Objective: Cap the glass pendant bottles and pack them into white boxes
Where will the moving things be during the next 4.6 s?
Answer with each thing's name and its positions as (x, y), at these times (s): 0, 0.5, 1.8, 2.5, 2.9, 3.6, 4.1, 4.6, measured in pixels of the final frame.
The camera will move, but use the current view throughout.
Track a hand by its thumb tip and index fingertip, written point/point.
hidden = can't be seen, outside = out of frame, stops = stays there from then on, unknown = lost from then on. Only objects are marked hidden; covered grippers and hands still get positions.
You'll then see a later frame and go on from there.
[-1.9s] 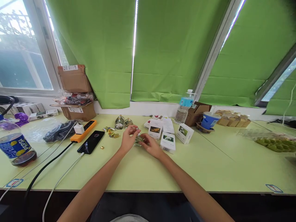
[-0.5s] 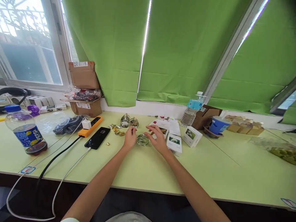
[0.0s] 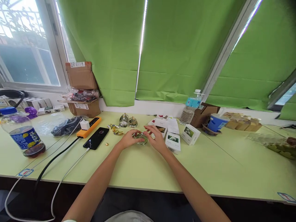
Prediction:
left hand: (144, 139)/(142, 135) (145, 141)/(142, 140) (146, 142)/(139, 141) stops
right hand: (146, 133)/(143, 128) (146, 133)/(142, 132) (144, 134)/(145, 134) (146, 133)/(145, 131) (145, 134)/(143, 132) (145, 134)/(143, 133) (145, 135)/(143, 133) (146, 134)/(144, 130)

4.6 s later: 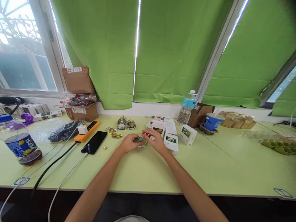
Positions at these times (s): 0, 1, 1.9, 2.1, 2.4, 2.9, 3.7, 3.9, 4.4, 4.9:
small metallic bottle cap: hidden hidden (135, 129) (135, 130) (138, 132) (139, 135) stops
left hand: (145, 144)/(137, 144) (144, 142)/(140, 141) (139, 130)/(138, 125) (140, 130)/(140, 126) (143, 133)/(140, 130) (141, 132)/(141, 132) (141, 132)/(142, 133) (141, 132)/(142, 133) (141, 133)/(141, 133) (142, 133)/(139, 133)
right hand: (144, 136)/(142, 132) (143, 136)/(141, 133) (136, 146)/(141, 145) (136, 146)/(139, 145) (136, 146)/(135, 139) (135, 147)/(139, 144) stops

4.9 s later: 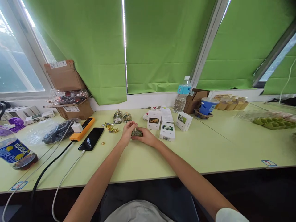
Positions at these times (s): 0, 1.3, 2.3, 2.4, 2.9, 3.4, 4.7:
round glass pendant bottle: (136, 133) (135, 133) (136, 132) (136, 132) (136, 132) (136, 132) (127, 127)
small metallic bottle cap: (136, 127) (134, 126) (136, 127) (136, 127) (135, 127) (135, 127) (125, 124)
white box with orange picture: (166, 115) (166, 115) (172, 104) (176, 103) (174, 106) (170, 108) (151, 116)
left hand: (137, 124)/(135, 125) (139, 129)/(138, 130) (143, 133)/(140, 134) (143, 132)/(140, 135) (143, 133)/(139, 134) (143, 133)/(140, 135) (133, 126)/(128, 130)
right hand: (133, 139)/(136, 136) (150, 123)/(150, 128) (171, 110)/(174, 109) (178, 106)/(176, 107) (174, 109)/(173, 109) (171, 110)/(168, 111) (173, 114)/(170, 113)

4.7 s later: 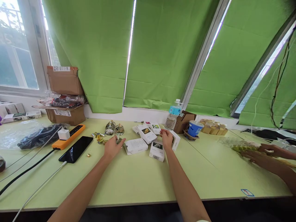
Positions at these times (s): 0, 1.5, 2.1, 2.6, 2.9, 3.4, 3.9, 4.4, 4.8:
round glass pendant bottle: (117, 140) (120, 141) (123, 146) (124, 145) (126, 143) (127, 147) (128, 146) stops
small metallic bottle cap: (117, 136) (120, 136) (123, 139) hidden hidden hidden hidden hidden hidden
white box with orange picture: (136, 146) (129, 141) (131, 140) (134, 138) (134, 138) (137, 138) (136, 140) (137, 142) (136, 139)
left hand: (124, 139)/(119, 143) (125, 146)/(121, 144) (128, 150)/(125, 145) (129, 143)/(127, 133) (130, 143)/(131, 136) (133, 146)/(135, 142) (133, 145)/(134, 139) stops
right hand: (164, 132)/(161, 130) (130, 146)/(131, 136) (131, 151)/(134, 132) (132, 146)/(133, 132) (131, 146)/(133, 132) (134, 143)/(141, 127) (135, 143)/(137, 139) (143, 137)/(142, 140) (138, 140)/(138, 133)

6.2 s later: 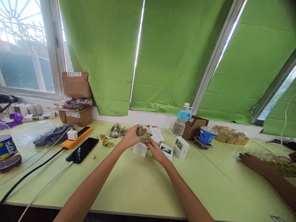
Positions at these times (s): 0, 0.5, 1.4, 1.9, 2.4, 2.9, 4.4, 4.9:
left hand: (147, 138)/(144, 131) (145, 142)/(144, 137) (142, 141)/(145, 135) (143, 139)/(144, 137) (143, 139)/(142, 141) (139, 142)/(139, 140) (135, 141)/(136, 139) (135, 145)/(138, 140)
right hand: (146, 142)/(143, 140) (146, 144)/(145, 136) (140, 149)/(141, 144) (140, 149)/(141, 143) (140, 149)/(140, 142) (140, 149)/(139, 141) (143, 143)/(141, 136) (142, 144)/(140, 138)

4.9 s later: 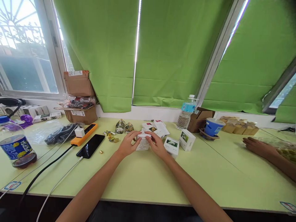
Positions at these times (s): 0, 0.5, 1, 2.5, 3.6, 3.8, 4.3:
white box with orange picture: (143, 142) (142, 142) (142, 143) (178, 129) (174, 137) (175, 137) (176, 135)
white box with green picture and barcode: (172, 146) (172, 146) (172, 146) (172, 146) (149, 140) stops
left hand: (140, 139)/(143, 134) (140, 138)/(143, 135) (141, 141)/(143, 136) (161, 162)/(164, 152) (153, 155)/(156, 147) stops
right hand: (148, 138)/(145, 133) (148, 137)/(144, 133) (146, 140)/(143, 133) (178, 130)/(183, 126) (175, 133)/(179, 130) (176, 134)/(178, 130) (177, 134)/(179, 130)

